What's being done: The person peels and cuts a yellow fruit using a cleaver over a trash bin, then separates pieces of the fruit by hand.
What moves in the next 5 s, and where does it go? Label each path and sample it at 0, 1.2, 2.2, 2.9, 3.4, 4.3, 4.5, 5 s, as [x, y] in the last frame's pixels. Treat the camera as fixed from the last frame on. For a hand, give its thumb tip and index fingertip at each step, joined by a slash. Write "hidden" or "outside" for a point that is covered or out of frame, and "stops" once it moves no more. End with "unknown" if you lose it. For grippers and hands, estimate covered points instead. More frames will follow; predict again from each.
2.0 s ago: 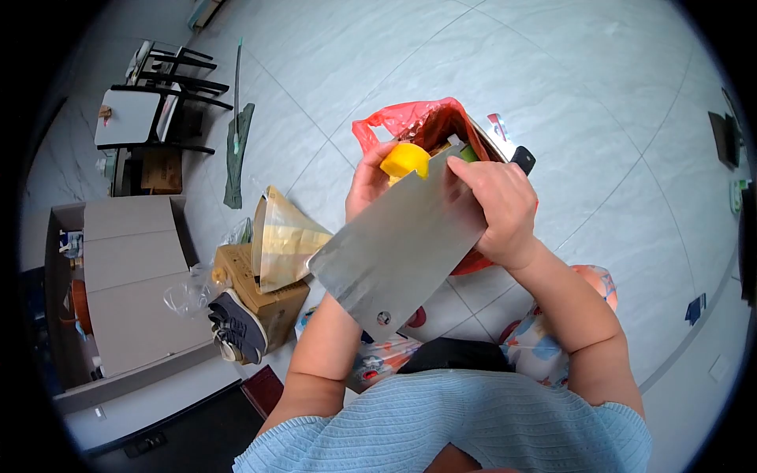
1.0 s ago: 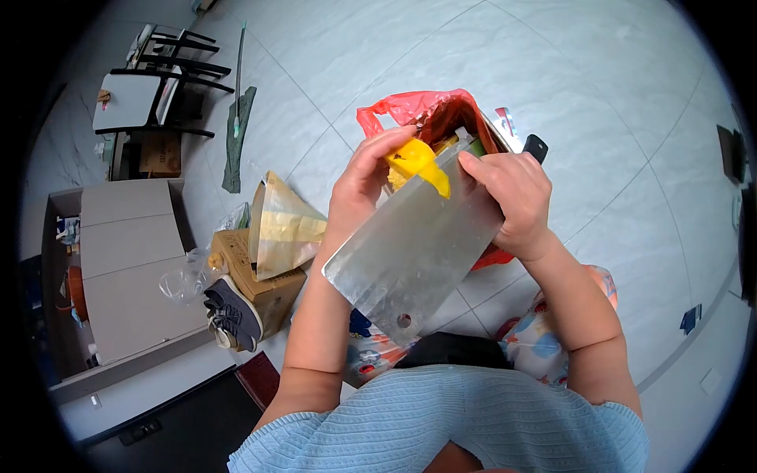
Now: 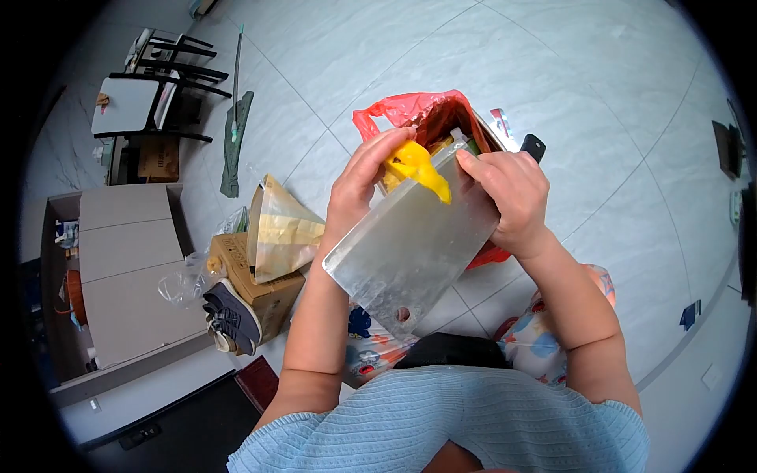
steel cleaver with black handle: [413, 240] [418, 267] [411, 263] [408, 263] [418, 241] [437, 244] [442, 248] [413, 259]
yellow fruit: [406, 162] [404, 158] [414, 158] [409, 167] [409, 172] [415, 202] [424, 186] [400, 150]
left hand: [421, 194]/[404, 131] [416, 183]/[395, 127] [431, 176]/[407, 133] [424, 186]/[403, 137] [421, 200]/[406, 146] [375, 207]/[438, 185] [406, 191]/[443, 172] [398, 167]/[411, 137]
right hand: [471, 185]/[465, 157] [459, 209]/[453, 177] [460, 208]/[451, 177] [460, 204]/[457, 169] [467, 194]/[470, 159] [495, 195]/[490, 191] [495, 196]/[491, 192] [453, 212]/[458, 188]

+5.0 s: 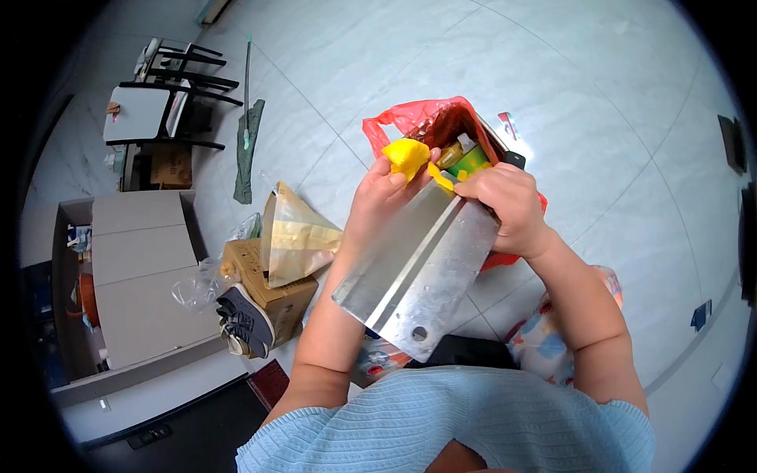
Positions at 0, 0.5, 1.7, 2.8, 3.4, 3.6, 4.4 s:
steel cleaver with black handle: [420, 263] [414, 254] [388, 241] [401, 214] [401, 208] [408, 186] [512, 99]
yellow fruit: [406, 157] [392, 153] [404, 159] [423, 165] [428, 170] [430, 167] [401, 165]
left hand: [404, 174]/[416, 145] [391, 169]/[394, 144] [406, 170]/[389, 144] [425, 180]/[406, 146] [429, 191]/[409, 151] [427, 192]/[413, 150] [413, 183]/[403, 130]
right hand: [458, 216]/[462, 193] [452, 209]/[459, 179] [447, 216]/[445, 161] [457, 203]/[452, 146] [452, 199]/[446, 146] [465, 198]/[442, 147] [485, 172]/[483, 176]

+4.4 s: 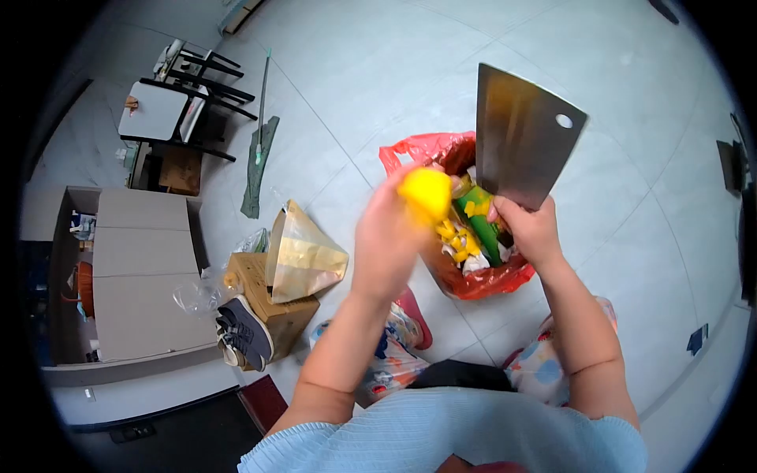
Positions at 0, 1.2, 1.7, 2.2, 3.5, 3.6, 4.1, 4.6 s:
steel cleaver with black handle: [524, 140] [458, 237] [462, 242] stops
yellow fruit: [425, 195] [494, 430] [451, 210] [467, 194] [468, 199] [468, 198] [476, 203] [478, 190]
small yellow fruit piece: hidden hidden hidden hidden [441, 187] [446, 187] [438, 191] [459, 228]
left hand: [437, 212]/[427, 163] [438, 437]/[447, 421] [464, 245]/[435, 174] [465, 222]/[446, 178] [431, 190]/[444, 185] [435, 190]/[444, 187] [440, 194]/[457, 190] [452, 223]/[445, 201]
right hand: [495, 205]/[493, 208] [503, 238]/[477, 189] [479, 230]/[448, 190] [479, 211]/[458, 172] [477, 211]/[459, 178] [477, 211]/[461, 177] [491, 215]/[462, 184] [491, 203]/[466, 168]

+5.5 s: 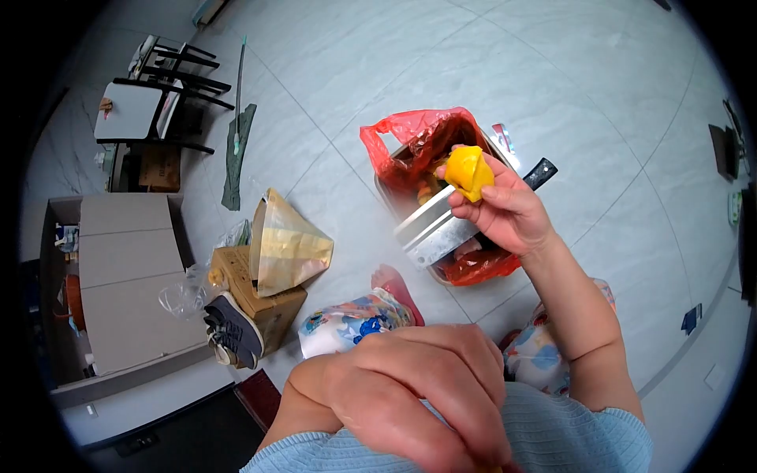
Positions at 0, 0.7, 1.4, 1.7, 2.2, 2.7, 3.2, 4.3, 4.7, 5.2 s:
steel cleaver with black handle: [441, 228] [441, 228] [441, 228] [441, 228] [453, 220] [441, 217] [399, 251] [402, 229] [403, 246] [410, 259]
yellow fruit: [468, 171] [469, 170] [456, 179] [453, 176] [416, 175] [392, 162] [398, 159] [409, 168] stops
left hand: outside/[458, 466] [433, 206]/[417, 167] [445, 203]/[434, 172] [448, 200]/[435, 169] [416, 189]/[413, 163] [387, 170]/[388, 143] [389, 167]/[403, 147] [398, 180]/[412, 157] [413, 180]/[416, 158] [405, 178]/[414, 154]
right hand: [488, 188]/[458, 150] [477, 191]/[458, 149] [461, 193]/[443, 159] [465, 186]/[444, 160] [483, 221]/[461, 176] [490, 198]/[461, 166] [473, 210]/[455, 177] [469, 201]/[461, 168] [473, 207]/[456, 176] [470, 212]/[462, 176]

